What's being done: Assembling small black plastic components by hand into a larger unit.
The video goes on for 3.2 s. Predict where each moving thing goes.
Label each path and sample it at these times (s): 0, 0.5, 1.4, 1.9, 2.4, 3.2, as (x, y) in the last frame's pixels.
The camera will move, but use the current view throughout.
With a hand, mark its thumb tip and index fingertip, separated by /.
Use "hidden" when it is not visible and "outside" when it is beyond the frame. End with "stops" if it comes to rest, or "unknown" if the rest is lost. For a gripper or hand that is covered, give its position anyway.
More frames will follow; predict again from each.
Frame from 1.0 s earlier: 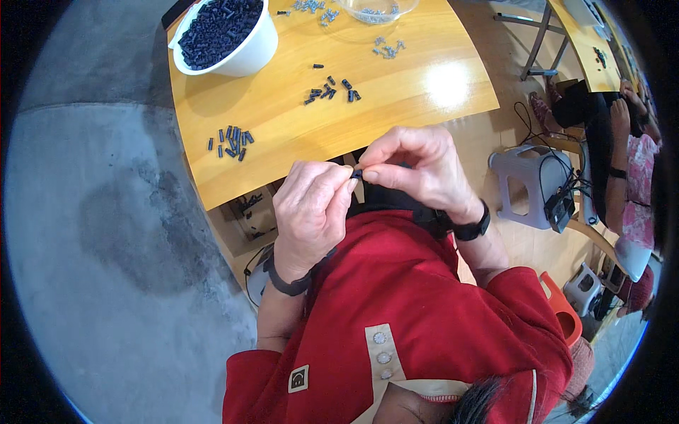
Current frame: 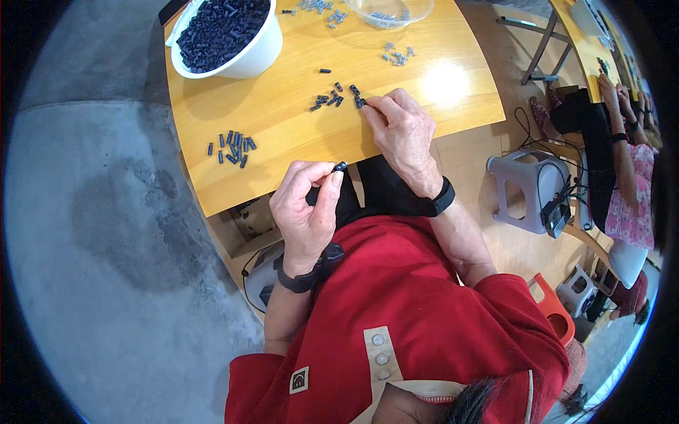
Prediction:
black plastic connector with metal insert: (339, 167) (354, 179) (357, 196) (362, 194) hidden hidden
small black plastic sleeve: (360, 103) (375, 173) (367, 203) (372, 195) hidden hidden
left hand: (337, 172)/(332, 166) (346, 184)/(342, 178) (353, 199)/(353, 194) (353, 198)/(353, 193) (353, 201)/(357, 187) (347, 205)/(345, 195)
right hand: (368, 109)/(374, 103) (383, 170)/(381, 161) (371, 201)/(373, 194) (393, 168)/(356, 185) (372, 186)/(355, 199) (349, 193)/(350, 197)

